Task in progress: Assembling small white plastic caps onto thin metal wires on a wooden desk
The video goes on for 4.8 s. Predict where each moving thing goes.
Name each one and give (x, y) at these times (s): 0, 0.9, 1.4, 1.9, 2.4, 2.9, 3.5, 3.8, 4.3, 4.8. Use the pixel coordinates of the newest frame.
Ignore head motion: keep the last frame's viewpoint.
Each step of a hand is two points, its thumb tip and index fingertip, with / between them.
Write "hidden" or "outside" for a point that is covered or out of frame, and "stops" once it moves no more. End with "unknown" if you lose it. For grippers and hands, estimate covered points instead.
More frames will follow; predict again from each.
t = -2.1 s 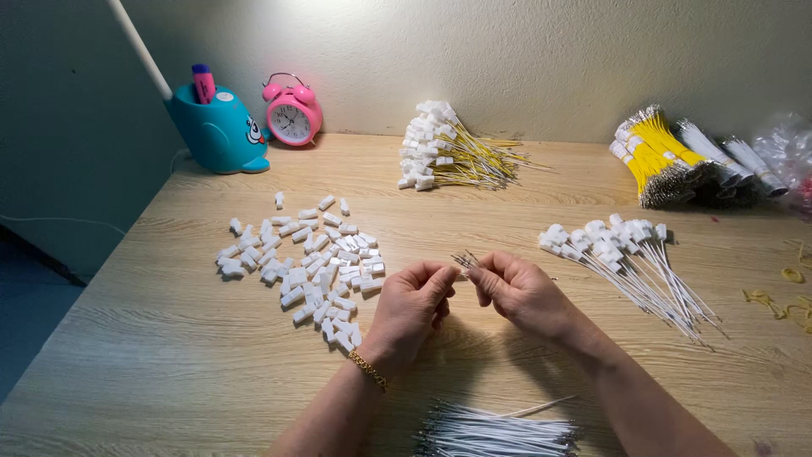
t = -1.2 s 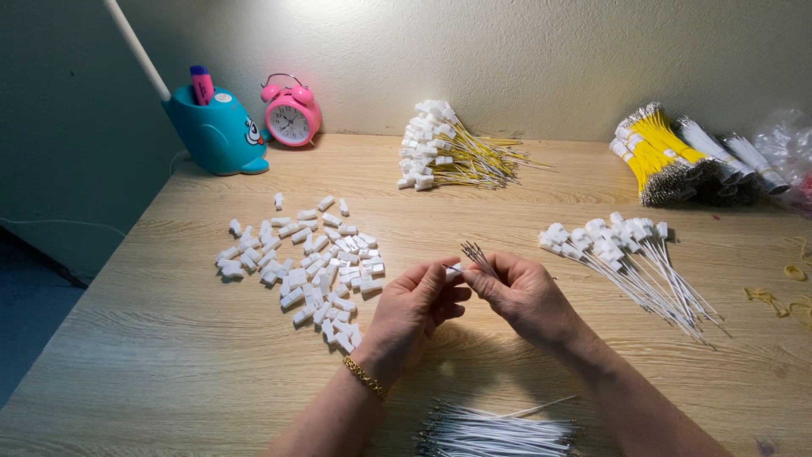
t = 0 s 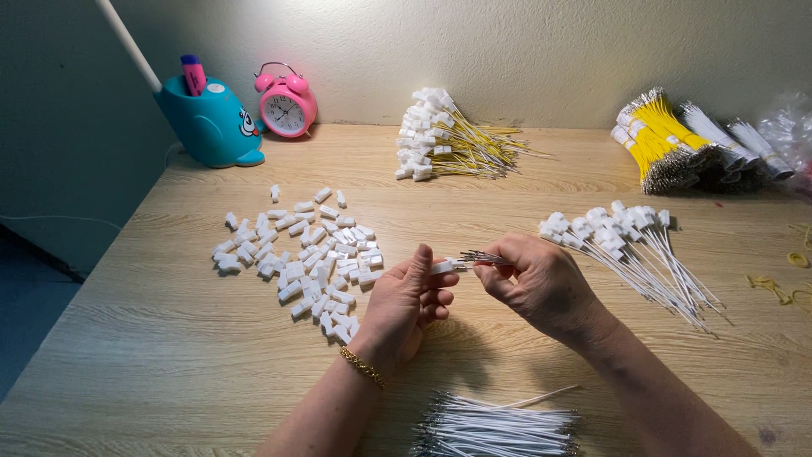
small bunch of thin white wires: (488, 259) (478, 268) (480, 260) (487, 241) (465, 266) (460, 271) (473, 260) (477, 258) (493, 259) (485, 266)
left hand: (428, 245)/(445, 265) (438, 249)/(448, 269) (437, 246)/(437, 251) (379, 281)/(376, 278) (444, 273)/(450, 263) (450, 277)/(453, 273) (450, 277)/(453, 273) (448, 277)/(450, 270) (433, 270)/(443, 263) (433, 269)/(447, 270)
right hand: (479, 269)/(480, 266) (470, 277)/(469, 273) (477, 268)/(472, 268) (485, 243)/(477, 249) (466, 273)/(467, 280) (460, 280)/(462, 285) (466, 270)/(467, 279) (464, 275)/(470, 280) (480, 272)/(478, 271) (478, 281)/(473, 278)

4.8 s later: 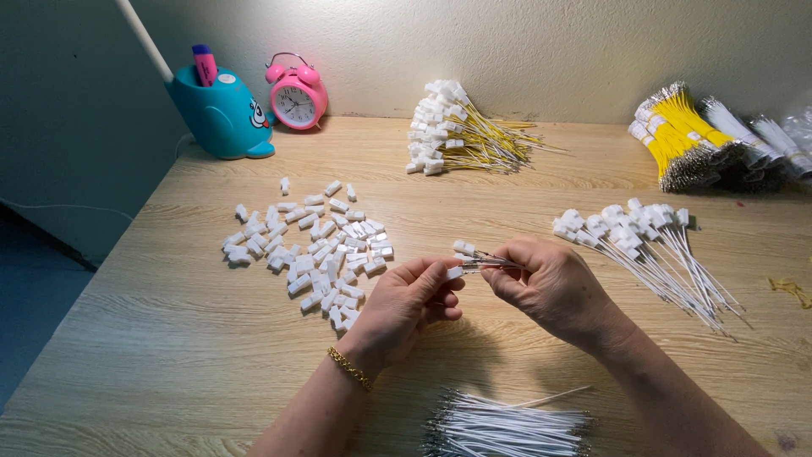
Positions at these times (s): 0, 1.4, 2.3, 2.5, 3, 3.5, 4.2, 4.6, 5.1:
small bunch of thin white wires: (497, 261) (482, 250) (482, 249) (499, 254) (499, 257) (499, 256) (491, 264) (488, 266) (483, 252)
left hand: (444, 264)/(458, 265) (382, 257)/(380, 241) (402, 272)/(398, 271) (443, 262)/(449, 248) (434, 251)/(440, 251) (435, 248)/(439, 259) (447, 254)/(447, 268) (452, 256)/(449, 268) (384, 259)/(381, 248)
right hand: (490, 276)/(485, 273) (488, 257)/(483, 261) (482, 264)/(480, 272) (481, 266)/(480, 269) (478, 270)/(474, 271) (481, 270)/(481, 269) (475, 273)/(472, 272) (472, 276)/(472, 270) (483, 258)/(481, 262)

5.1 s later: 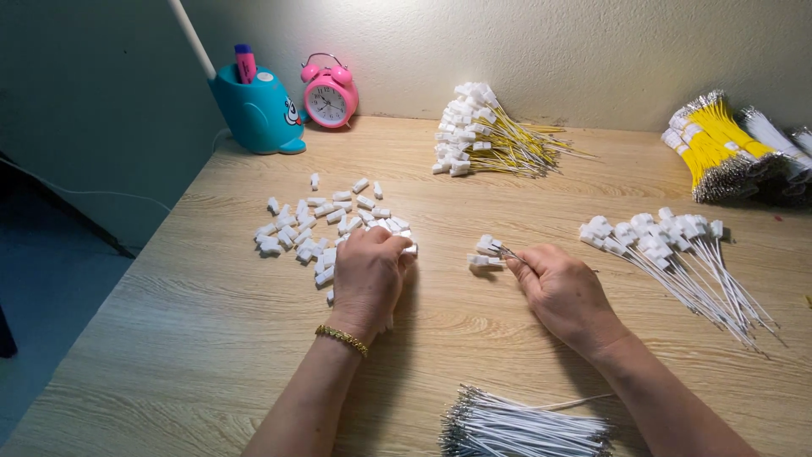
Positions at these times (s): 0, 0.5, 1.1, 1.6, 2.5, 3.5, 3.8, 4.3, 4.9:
small bunch of thin white wires: (510, 254) (510, 253) (496, 269) (511, 263) (523, 258) (521, 260) (523, 258) (519, 267) (510, 272)
small white plastic cap: (478, 261) (462, 275) (465, 275) (470, 258) stops
left hand: (411, 257)/(409, 246) (427, 266)/(422, 270) (451, 273)/(449, 251) (446, 268)/(441, 276) (466, 272)/(476, 259) (465, 269)/(471, 257) (463, 270)/(470, 258) (467, 273)/(473, 262) (473, 276)/(478, 266)
right hand: (510, 260)/(507, 264) (511, 259)/(505, 269) (489, 283)/(485, 283) (501, 268)/(501, 275) (511, 272)/(509, 270) (508, 273)/(508, 266) (511, 271)/(512, 264) (504, 278)/(503, 275) (495, 279)/(495, 279)

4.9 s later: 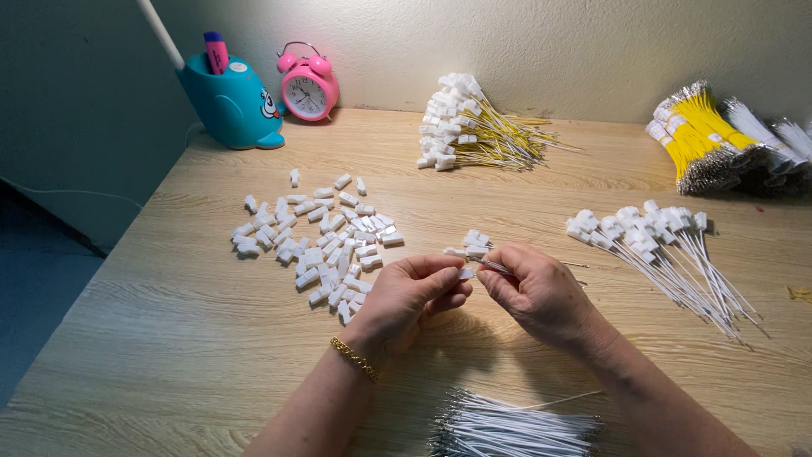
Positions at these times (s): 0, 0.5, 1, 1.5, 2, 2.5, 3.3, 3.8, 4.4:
small bunch of thin white wires: (496, 267) (503, 245) (488, 251) (480, 260) (504, 259) (508, 262) (493, 268) (490, 271) (495, 247)
left hand: (458, 272)/(463, 261) (396, 246)/(399, 230) (455, 264)/(453, 246) (470, 262)/(477, 262) (449, 264)/(456, 255) (441, 254)/(450, 252) (445, 255)/(454, 272) (453, 256)/(458, 269) (386, 238)/(383, 243)
right hand: (481, 274)/(481, 274) (497, 245)/(491, 252) (492, 261)/(492, 270) (481, 268)/(479, 275) (495, 275)/(489, 273) (494, 274)/(489, 274) (482, 275)/(487, 271) (477, 277)/(480, 274) (493, 251)/(486, 255)

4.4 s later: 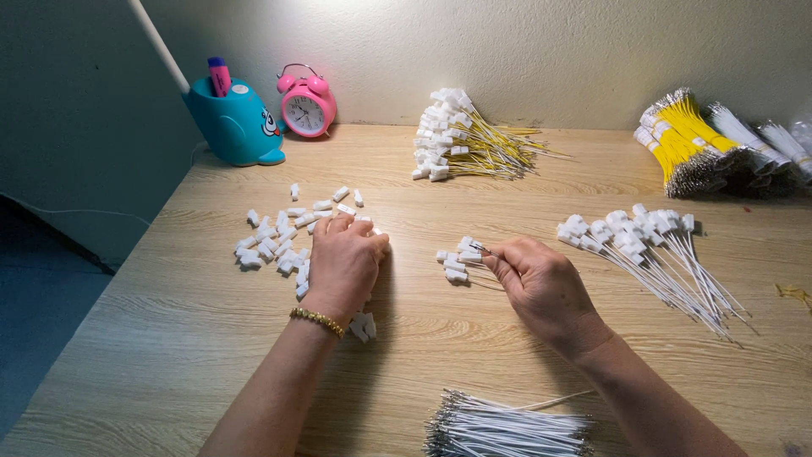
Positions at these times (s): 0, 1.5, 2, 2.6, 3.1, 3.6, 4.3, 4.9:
small bunch of thin white wires: (486, 253) (473, 275) (479, 276) (504, 266) (503, 267) (496, 276) (489, 277) (482, 275)
left hand: (384, 248)/(381, 252) (459, 277)/(464, 273) (452, 277)/(457, 273) (453, 284)/(451, 268) (457, 290)/(452, 271) (449, 285)/(453, 267) (446, 283)/(447, 277) (438, 273)/(437, 252)
right hand: (484, 257)/(478, 261) (468, 281)/(463, 278) (476, 281)/(474, 280) (485, 278)/(483, 276) (487, 284)/(487, 282) (485, 286)/(486, 286) (473, 289)/(476, 287) (479, 281)/(474, 282)

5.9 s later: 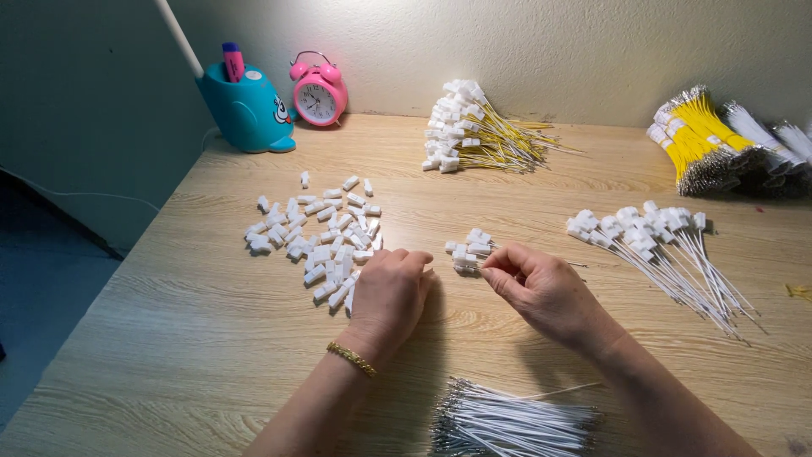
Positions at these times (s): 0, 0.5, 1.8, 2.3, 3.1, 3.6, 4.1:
handful of white wires with metal tips: hidden hidden hidden hidden (507, 405) (493, 374) (493, 354)
left hand: (427, 277)/(427, 262) (453, 275)/(453, 255) (465, 287)/(456, 257) (464, 289)/(457, 260) (467, 351)/(474, 335) outside (485, 440)/(477, 414)
right hand: (487, 273)/(485, 275) (494, 263)/(490, 263) (486, 275)/(486, 276) (478, 279)/(479, 280) (503, 419)/(522, 396) (518, 387)/(524, 398) (498, 359)/(494, 377)

